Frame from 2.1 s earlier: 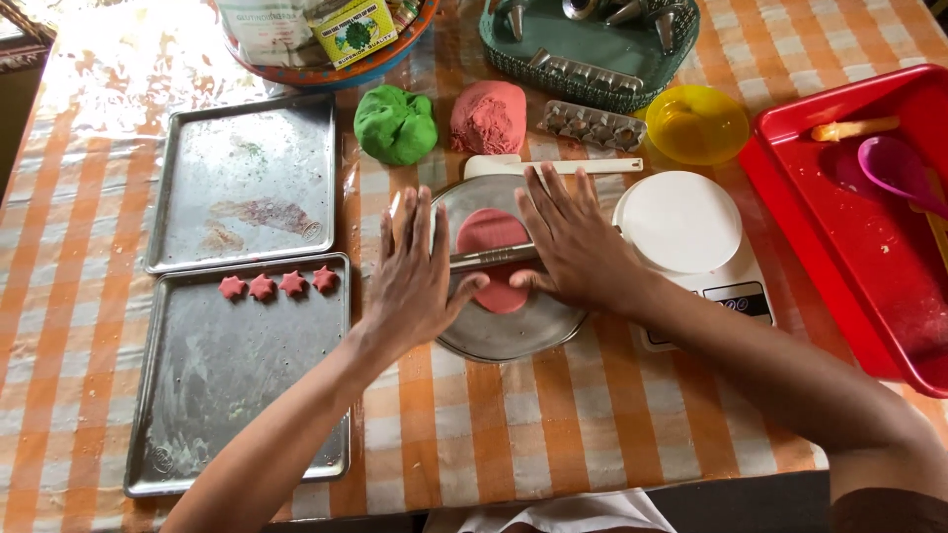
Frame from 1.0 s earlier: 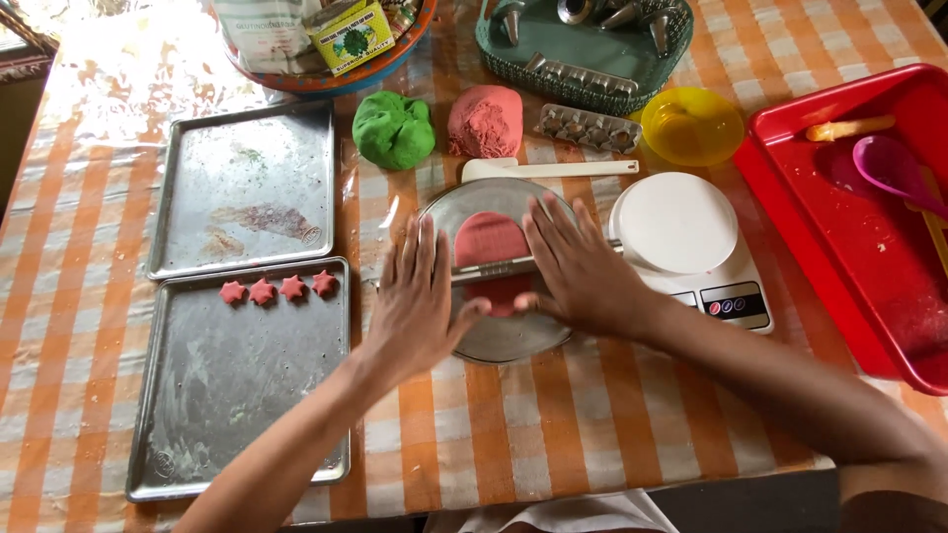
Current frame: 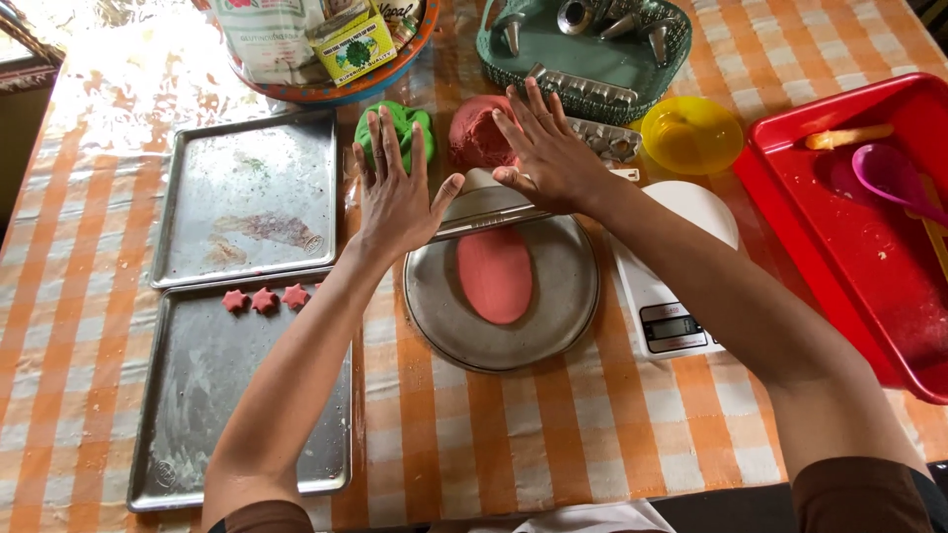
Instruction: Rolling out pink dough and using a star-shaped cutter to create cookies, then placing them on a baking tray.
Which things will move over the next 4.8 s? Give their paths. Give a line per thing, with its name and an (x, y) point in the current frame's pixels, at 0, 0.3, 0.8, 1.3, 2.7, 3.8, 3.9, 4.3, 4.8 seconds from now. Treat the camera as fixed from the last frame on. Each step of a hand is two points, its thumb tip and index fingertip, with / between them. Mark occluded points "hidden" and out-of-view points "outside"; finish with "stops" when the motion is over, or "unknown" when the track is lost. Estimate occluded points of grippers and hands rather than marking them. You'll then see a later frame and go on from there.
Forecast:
steel rolling pin: (483, 221) (486, 236) (498, 269) (506, 298) (486, 229) (497, 266) (499, 272) (505, 298) (503, 292)
left hand: (462, 177)/(416, 118) (476, 212)/(432, 159) (499, 310)/(447, 234) (506, 384)/(454, 297) (475, 197)/(424, 145) (498, 313)/(453, 236) (501, 331)/(453, 249) (500, 393)/(460, 295) (508, 373)/(458, 291)
right hand: (491, 176)/(492, 110) (491, 221)/(498, 154) (512, 317)/(525, 218) (528, 395)/(538, 285) (489, 200)/(504, 134) (513, 318)/(519, 220) (516, 337)/(523, 236) (530, 395)/(532, 289) (527, 384)/(531, 281)

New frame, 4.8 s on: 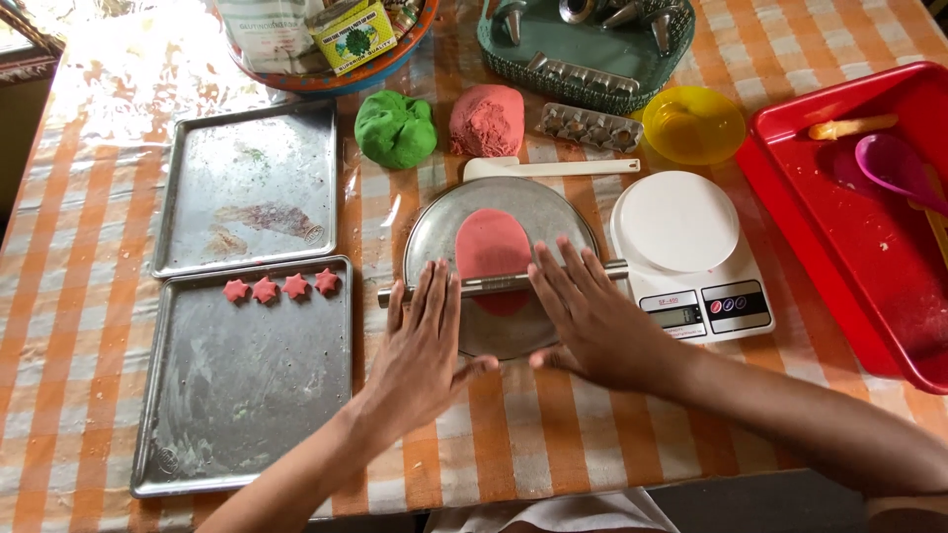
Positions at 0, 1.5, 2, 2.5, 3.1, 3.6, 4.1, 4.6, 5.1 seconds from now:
steel rolling pin: (502, 283) (487, 220) (495, 252) (499, 272) (501, 290) (505, 300) (502, 282) (494, 245) (485, 215)
left hand: (507, 363)/(457, 281) (477, 199)/(422, 135) (498, 288)/(445, 218) (507, 343)/(451, 262) (508, 392)/(455, 300) (514, 419)/(458, 323) (515, 358)/(451, 281) (500, 267)/(441, 210) (483, 184)/(427, 125)
right hand: (525, 374)/(529, 272) (492, 198)/(496, 125) (504, 299)/(515, 206) (514, 349)/(523, 252) (528, 390)/(529, 287) (536, 407)/(535, 310) (522, 374)/(529, 278) (502, 280)/(519, 199) (487, 195)/(500, 122)

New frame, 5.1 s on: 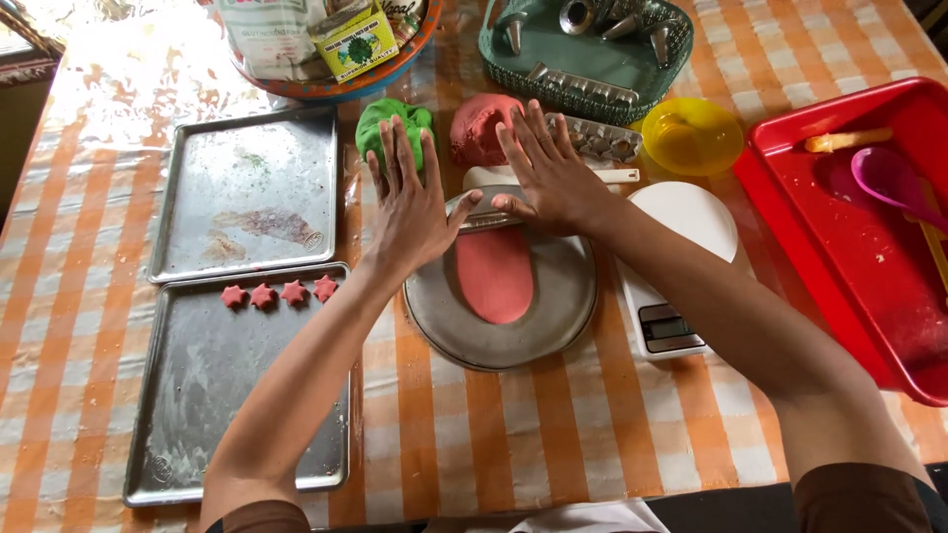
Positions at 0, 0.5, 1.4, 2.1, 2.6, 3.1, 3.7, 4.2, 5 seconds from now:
steel rolling pin: (484, 221) (483, 215) (497, 271) (500, 289) (502, 301) (500, 283) (496, 263) (493, 240) (493, 245)
left hand: (483, 190)/(427, 131) (475, 182)/(421, 121) (506, 341)/(457, 263) (491, 352)/(441, 269) (497, 391)/(448, 297) (502, 375)/(435, 292) (504, 350)/(441, 269) (487, 293)/(436, 226) (493, 309)/(436, 240)
right hand: (487, 201)/(499, 129) (491, 189)/(491, 121) (509, 352)/(520, 254) (520, 346)/(536, 245) (524, 378)/(538, 275) (532, 373)/(558, 277) (530, 350)/(550, 254) (522, 288)/(538, 212) (525, 305)/(538, 221)

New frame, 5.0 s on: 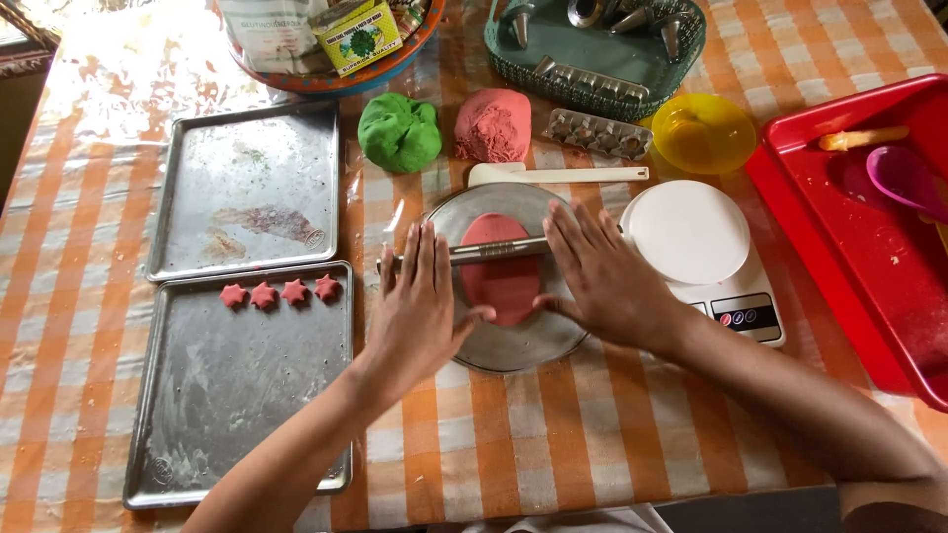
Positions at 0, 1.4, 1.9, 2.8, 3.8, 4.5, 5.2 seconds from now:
steel rolling pin: (501, 249) (500, 247) (501, 261) (505, 291) (498, 226) (503, 284) (500, 250)
left hand: (500, 315)/(441, 243) (490, 305)/(433, 236) (502, 320)/(441, 247) (511, 382)/(446, 299) (486, 227)/(432, 175) (506, 382)/(448, 291) (498, 295)/(447, 231)
right hand: (532, 311)/(547, 225) (535, 295)/(558, 211) (531, 318)/(551, 228) (542, 379)/(555, 281) (502, 228)/(533, 156) (538, 384)/(547, 285) (520, 302)/(538, 210)

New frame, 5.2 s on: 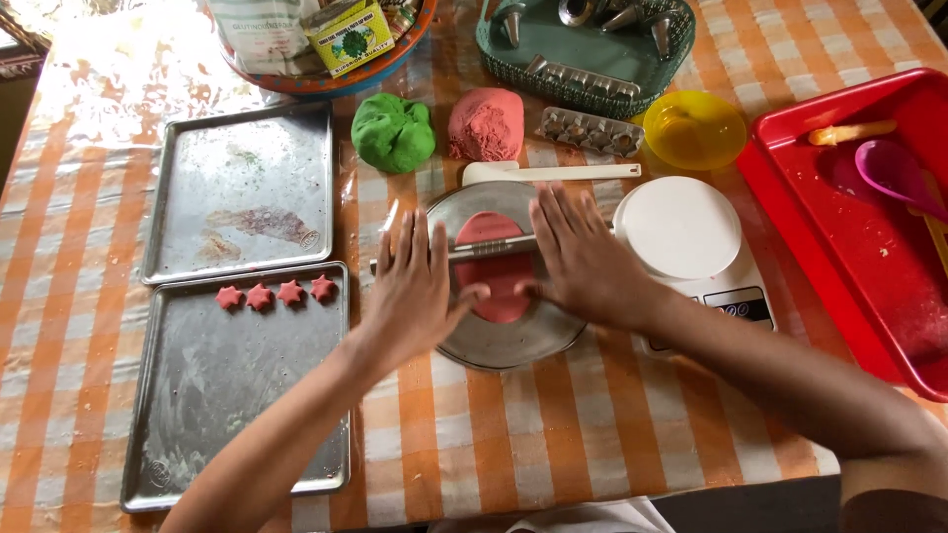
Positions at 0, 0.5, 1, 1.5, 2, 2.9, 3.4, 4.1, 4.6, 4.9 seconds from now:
steel rolling pin: (495, 247) (492, 220) (498, 273) (497, 287) (499, 294) (491, 225) (497, 266) (503, 293) (494, 239) (491, 220)
left hand: (494, 292)/(442, 229) (482, 223)/(431, 170) (505, 362)/(447, 279) (495, 361)/(437, 281) (492, 379)/(438, 292) (477, 206)/(425, 152) (489, 311)/(439, 237) (496, 386)/(448, 296) (483, 240)/(431, 193) (478, 202)/(426, 145)
right hand: (516, 298)/(531, 207) (498, 227)/(521, 153) (530, 373)/(538, 268) (533, 357)/(552, 260) (539, 378)/(553, 275) (504, 204)/(524, 137) (522, 316)/(539, 216) (537, 382)/(553, 276) (503, 229)/(536, 157) (497, 190)/(520, 127)

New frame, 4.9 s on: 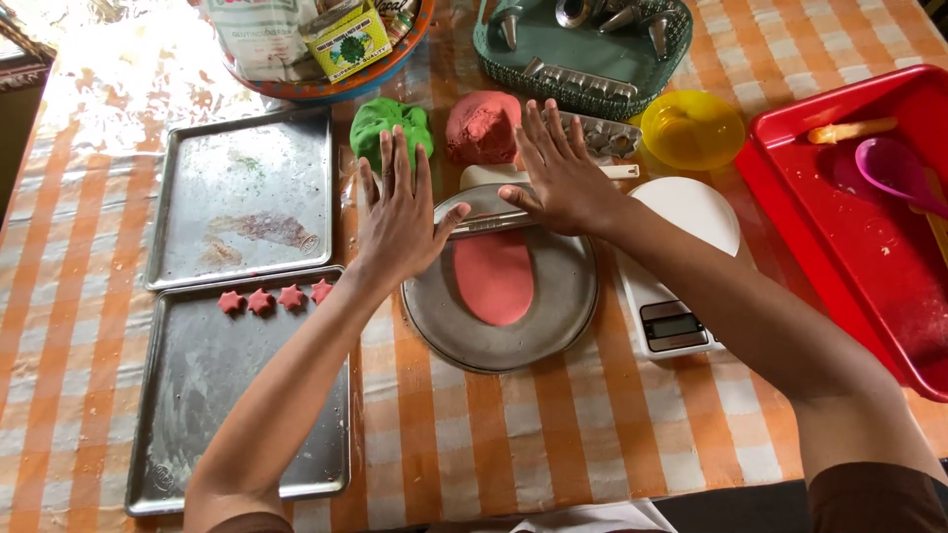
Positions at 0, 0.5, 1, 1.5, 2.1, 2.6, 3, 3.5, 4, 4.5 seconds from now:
steel rolling pin: (487, 222) (493, 267) (498, 301) (496, 301) (522, 273) (858, 182) (865, 209) (848, 219) (830, 230) hidden
left hand: (474, 204)/(422, 149) (495, 328)/(443, 242) (488, 394)/(456, 312) (480, 385)/(461, 351) (501, 371)/(477, 329) (508, 369)/(487, 326) (505, 369)/(486, 326) (508, 365)/(487, 323) (500, 349)/(482, 324) (498, 344)/(481, 323)
right hand: (493, 193)/(516, 129) (520, 323)/(528, 228) (541, 370)/(535, 294) (554, 312)/(528, 261) (586, 286)/(574, 270) (866, 231)/(919, 243) (889, 263)/(907, 291) (842, 243)/(858, 230) (616, 157)/(635, 124) (599, 125)/(610, 129)

